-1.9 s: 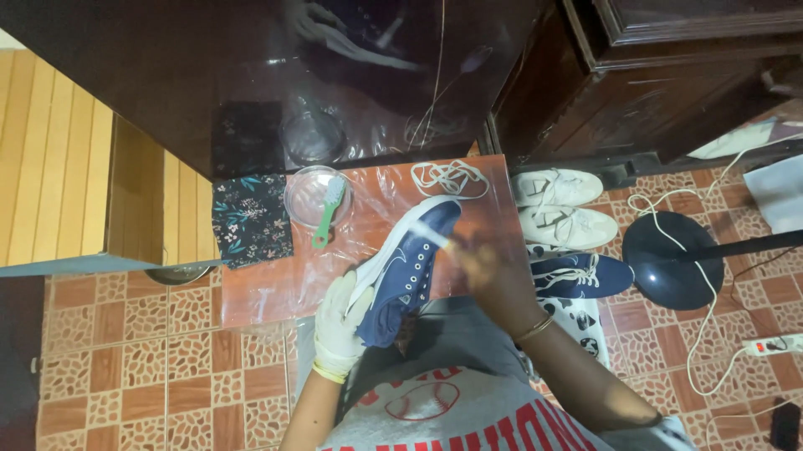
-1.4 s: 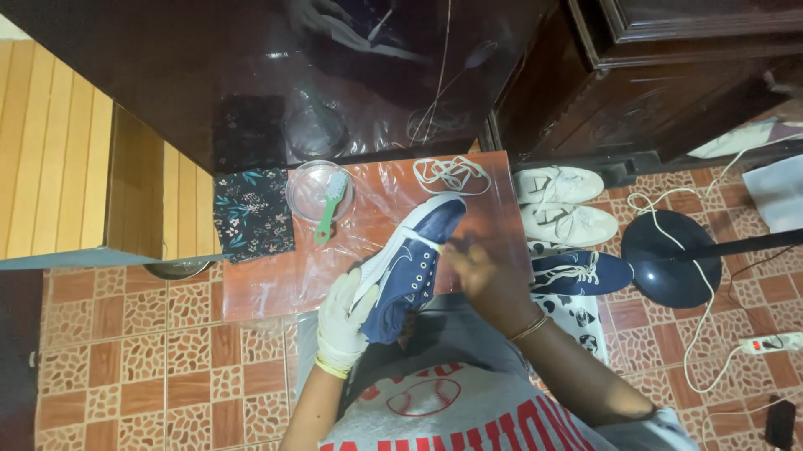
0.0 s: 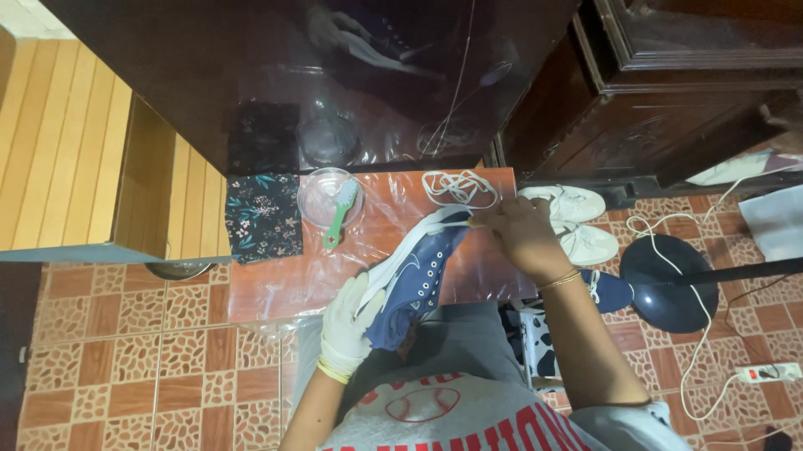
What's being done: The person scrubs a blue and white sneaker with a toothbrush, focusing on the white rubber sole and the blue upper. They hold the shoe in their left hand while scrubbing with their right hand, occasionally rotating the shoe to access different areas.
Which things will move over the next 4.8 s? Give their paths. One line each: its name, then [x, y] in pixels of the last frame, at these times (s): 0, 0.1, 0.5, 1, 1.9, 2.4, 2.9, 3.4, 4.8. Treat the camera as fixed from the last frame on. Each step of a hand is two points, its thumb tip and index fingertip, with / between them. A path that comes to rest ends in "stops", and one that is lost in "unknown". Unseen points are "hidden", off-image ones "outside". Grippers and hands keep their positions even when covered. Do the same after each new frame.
navy sneaker with white sole, unlaced: [413, 276] [412, 277] [412, 275] [414, 276] [415, 273] [412, 275] [404, 272] [380, 267] [403, 259]
yellow and white toothbrush: [470, 223] [454, 238] [480, 216] [454, 242] [466, 237] [487, 220] [416, 196] [352, 188] [470, 241]
left hand: [374, 313]/[392, 291] [375, 312]/[392, 293] [376, 315]/[389, 291] [375, 314]/[391, 293] [376, 313]/[391, 290] [377, 310]/[386, 288] [372, 312]/[371, 285] [347, 295]/[367, 279] [378, 308]/[372, 274]
right hand: [495, 230]/[479, 227] [475, 241]/[456, 235] [507, 232]/[499, 232] [475, 252]/[462, 241] [486, 250]/[482, 249] [509, 233]/[501, 227] [441, 194]/[428, 189] [365, 191]/[353, 184] [468, 252]/[462, 242]

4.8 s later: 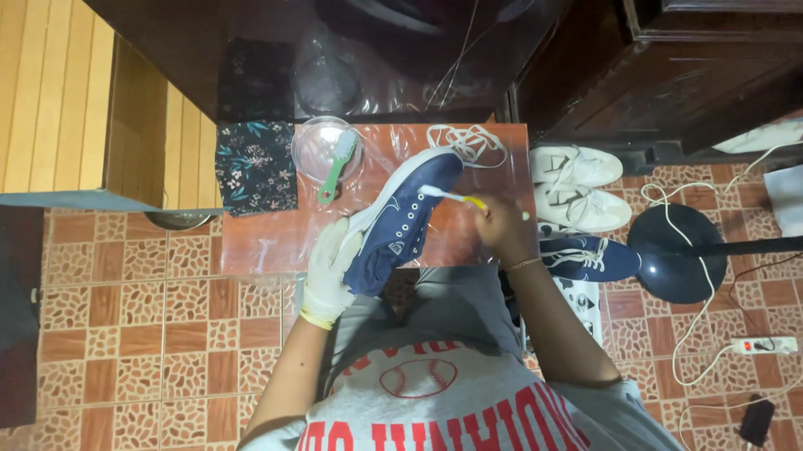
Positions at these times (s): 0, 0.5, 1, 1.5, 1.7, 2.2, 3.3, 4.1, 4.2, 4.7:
yellow and white toothbrush: [472, 200] [447, 228] [465, 216] [445, 230] [447, 231] [447, 222] [452, 207] [463, 184] [453, 199] [434, 226]
left hand: [371, 267]/[365, 232] [362, 261]/[359, 230] [365, 264]/[360, 233] [383, 273]/[366, 227] [397, 279]/[379, 221] [400, 269]/[414, 244] [408, 273]/[419, 254] [408, 269]/[414, 249] [409, 269]/[415, 248] [415, 270]/[416, 249]
right hand: [468, 212]/[463, 202] [449, 230]/[447, 219] [461, 221]/[462, 212] [445, 234]/[446, 225] [446, 236]/[446, 228] [447, 228]/[450, 219] [451, 220]/[471, 227] [471, 211]/[478, 212] [459, 210]/[470, 211] [434, 234]/[452, 232]

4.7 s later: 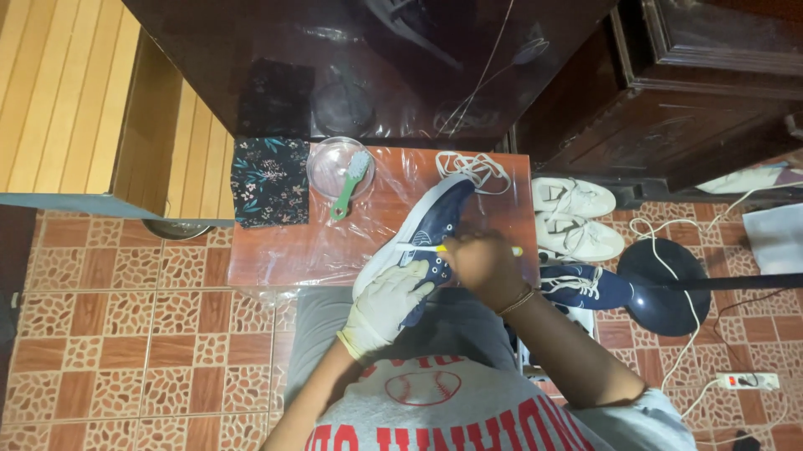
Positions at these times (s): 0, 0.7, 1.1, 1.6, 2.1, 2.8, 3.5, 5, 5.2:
yellow and white toothbrush: [443, 248] [469, 244] [457, 259] [456, 248] [362, 172] [371, 172] [460, 268] [468, 281] [464, 281]
left hand: [426, 289]/[428, 268] [417, 290]/[427, 281] [416, 287]/[426, 281] [416, 285]/[424, 280] [418, 289]/[418, 286] [420, 290]/[416, 287] [422, 286]/[424, 281] stops
right hand: [443, 255]/[460, 254] [467, 253]/[475, 244] [455, 266]/[462, 255] [452, 258]/[459, 244] [378, 184]/[366, 167] [376, 175]/[376, 170] [468, 275]/[462, 262] [468, 289]/[470, 278] [464, 291]/[466, 279]

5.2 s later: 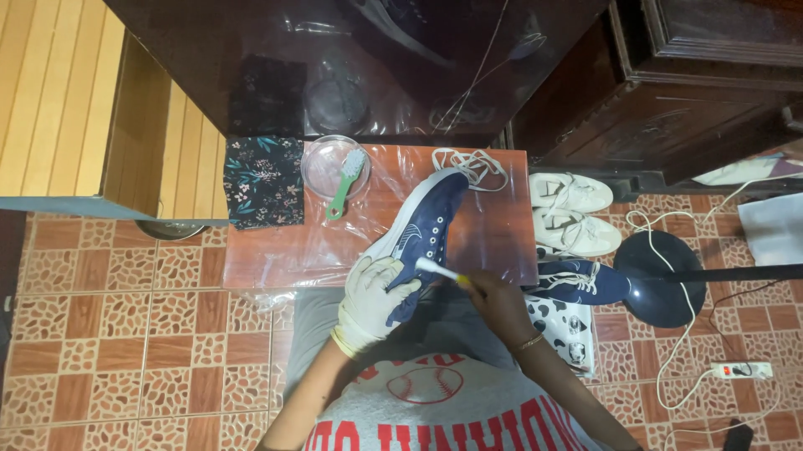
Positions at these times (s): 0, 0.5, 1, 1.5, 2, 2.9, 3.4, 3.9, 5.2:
yellow and white toothbrush: [460, 279] [448, 275] [452, 260] [442, 277] [458, 269] [461, 268] [437, 270] [367, 174] [423, 284]
left hand: [422, 286]/[418, 281] [423, 286]/[418, 279] [427, 289]/[414, 275] [392, 278]/[375, 244] [374, 258]/[380, 225] [381, 259]/[384, 229] [368, 261]/[379, 232] [381, 260]/[386, 234] [386, 264]/[382, 237]
right hand: [460, 289]/[462, 276] [450, 280]/[454, 270] [449, 271]/[455, 262] [443, 285]/[447, 275] [458, 280]/[461, 269] [456, 279]/[462, 272] [442, 276]/[450, 263] [383, 185]/[379, 173] [450, 291]/[421, 275]

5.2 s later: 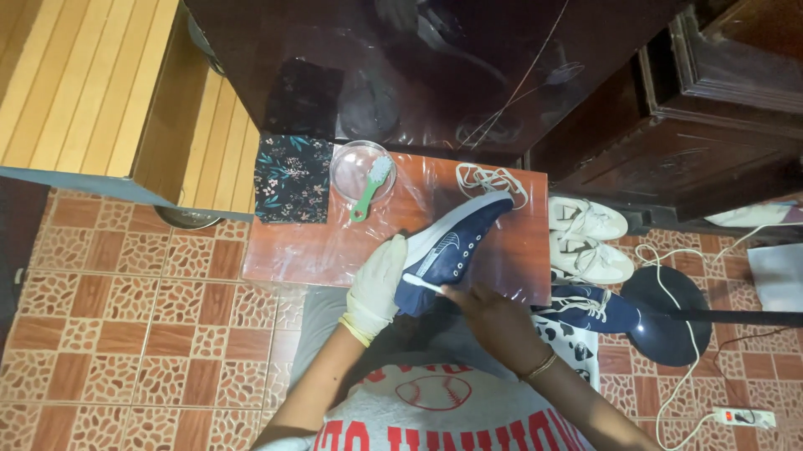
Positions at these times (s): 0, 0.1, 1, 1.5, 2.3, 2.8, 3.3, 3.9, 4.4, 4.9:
yellow and white toothbrush: [445, 291] [468, 270] [457, 299] [478, 290] [475, 314] [472, 309] [474, 310] [475, 276] [477, 272] [393, 181]
left hand: [411, 268]/[410, 240] [419, 265]/[408, 233] [404, 267]/[413, 242] [402, 271]/[414, 245] [407, 284]/[414, 251] [408, 282]/[412, 250] [409, 282]/[413, 251] [414, 283]/[416, 250] [412, 282]/[417, 251] [404, 270]/[416, 245]
right hand: [472, 300]/[445, 281] [479, 293]/[462, 273] [475, 315]/[457, 298] [481, 307]/[473, 289] [476, 322]/[476, 310] [477, 318]/[470, 296] [480, 318]/[471, 296] [480, 292]/[471, 273] [476, 278]/[473, 260] [404, 193]/[397, 180]

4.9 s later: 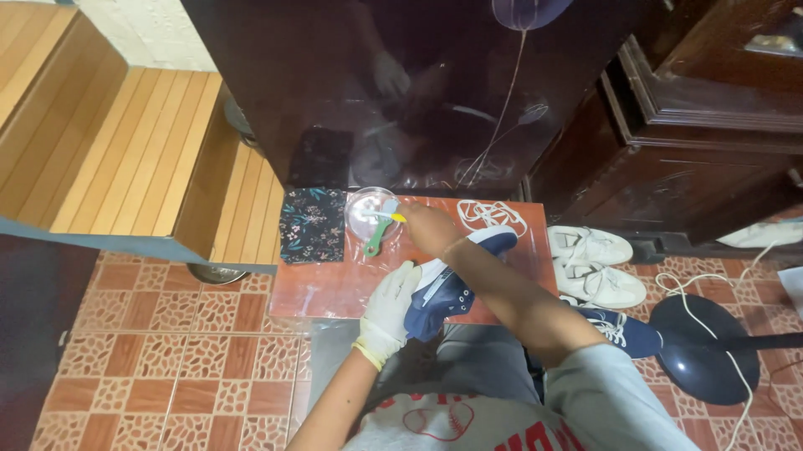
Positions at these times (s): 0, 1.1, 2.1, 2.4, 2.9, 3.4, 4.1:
navy sneaker with white sole, unlaced: [447, 282] [466, 274] stops
yellow and white toothbrush: [399, 217] [461, 328] [460, 318] [449, 322] [456, 303] [478, 317] [476, 316]
left hand: [412, 293]/[421, 268] [430, 299]/[421, 265] [424, 324]/[424, 264] [425, 327]/[423, 264] [425, 326]/[423, 265] [420, 329]/[435, 275] [424, 330]/[438, 277]
right hand: [409, 227]/[402, 216] [465, 334]/[463, 323] [464, 323]/[468, 316] [462, 323]/[463, 321] [466, 315]/[467, 316] [483, 327]/[481, 319] [479, 325]/[485, 317]

